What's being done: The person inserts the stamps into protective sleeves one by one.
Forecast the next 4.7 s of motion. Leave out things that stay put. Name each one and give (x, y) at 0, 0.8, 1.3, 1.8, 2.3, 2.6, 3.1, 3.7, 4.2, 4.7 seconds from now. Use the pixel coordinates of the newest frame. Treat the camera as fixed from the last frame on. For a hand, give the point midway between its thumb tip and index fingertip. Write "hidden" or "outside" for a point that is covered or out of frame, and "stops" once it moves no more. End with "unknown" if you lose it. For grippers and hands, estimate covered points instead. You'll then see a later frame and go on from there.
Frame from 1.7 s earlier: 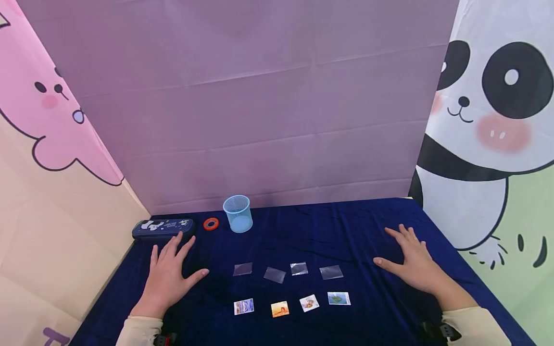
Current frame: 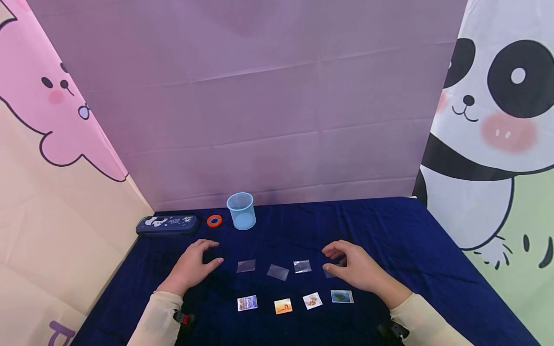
clear plastic sleeve: (247, 266) (247, 266) (246, 265) (246, 264) (226, 262) (222, 264) (215, 267) (207, 265) stops
left hand: (233, 248) (246, 256) (251, 262) (247, 261) (231, 260) (229, 262) (223, 264) (216, 261) stops
right hand: (331, 255) (311, 266) (303, 268) (296, 269) (286, 272) (280, 273) (269, 283) (261, 295) (265, 300) (265, 292)

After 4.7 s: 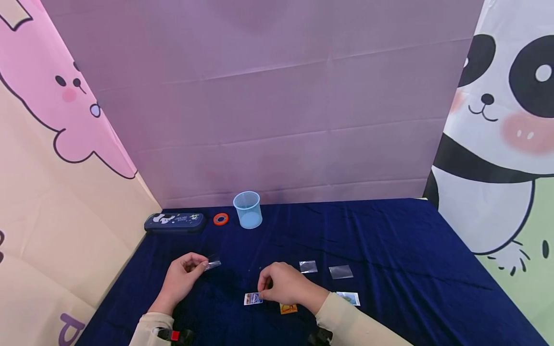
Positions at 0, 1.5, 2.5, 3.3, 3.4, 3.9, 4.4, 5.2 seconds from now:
clear plastic sleeve: (213, 261) (256, 232) (268, 236) stops
blue-purple picture stamp: (254, 298) (284, 233) (283, 228) (282, 234) (283, 234) (281, 237) stops
left hand: (221, 259) (263, 231) (275, 234) (274, 234) (275, 234) (277, 234) (276, 233) (273, 231)
right hand: (271, 291) (299, 229) (302, 224) (299, 229) stops

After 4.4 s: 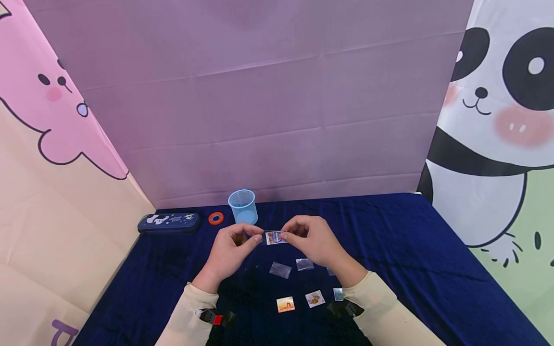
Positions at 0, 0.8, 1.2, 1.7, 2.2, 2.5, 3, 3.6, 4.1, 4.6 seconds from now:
clear plastic sleeve: (269, 237) (267, 234) (269, 236) (270, 237) (271, 238) (271, 239) (266, 237) (256, 241) (251, 247) (250, 255)
blue-purple picture stamp: (275, 237) (273, 234) (272, 236) (271, 237) (271, 239) (271, 239) (266, 237) (256, 241) (251, 247) (250, 255)
left hand: (272, 232) (269, 230) (271, 231) (272, 232) (273, 233) (273, 233) (268, 231) (259, 235) (255, 242) (254, 249)
right hand: (292, 231) (294, 228) (293, 231) (292, 234) (292, 236) (292, 236) (290, 237) (300, 258) (299, 272) (297, 285)

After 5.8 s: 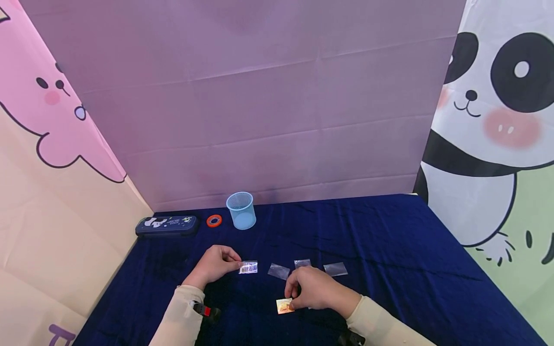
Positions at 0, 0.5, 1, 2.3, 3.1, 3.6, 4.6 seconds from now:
clear plastic sleeve: (279, 272) (279, 272) (279, 272) (279, 273) (279, 272) (276, 262) (272, 236)
orange picture stamp: (285, 306) (286, 304) (289, 286) (310, 244) (311, 244) (310, 244) (299, 236)
left hand: (253, 260) (252, 258) (259, 252) (286, 261) (287, 266) (284, 258) (278, 235)
right hand: (299, 299) (300, 295) (303, 279) (325, 238) (325, 237) (324, 238) (314, 230)

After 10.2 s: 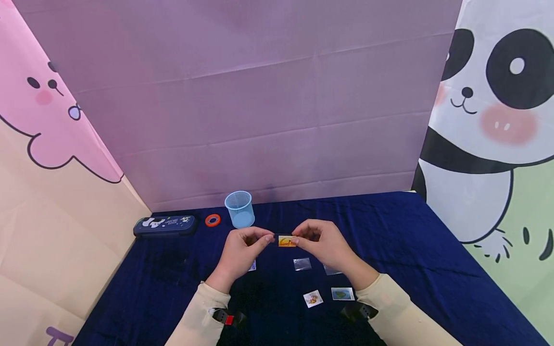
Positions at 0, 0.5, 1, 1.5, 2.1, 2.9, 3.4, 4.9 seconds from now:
orange picture stamp: (287, 241) (287, 238) (285, 239) (284, 239) (283, 241) (282, 244) (282, 243) (277, 247)
right hand: (303, 235) (304, 235) (303, 237) (302, 237) (302, 240) (301, 242) (302, 241) (322, 262)

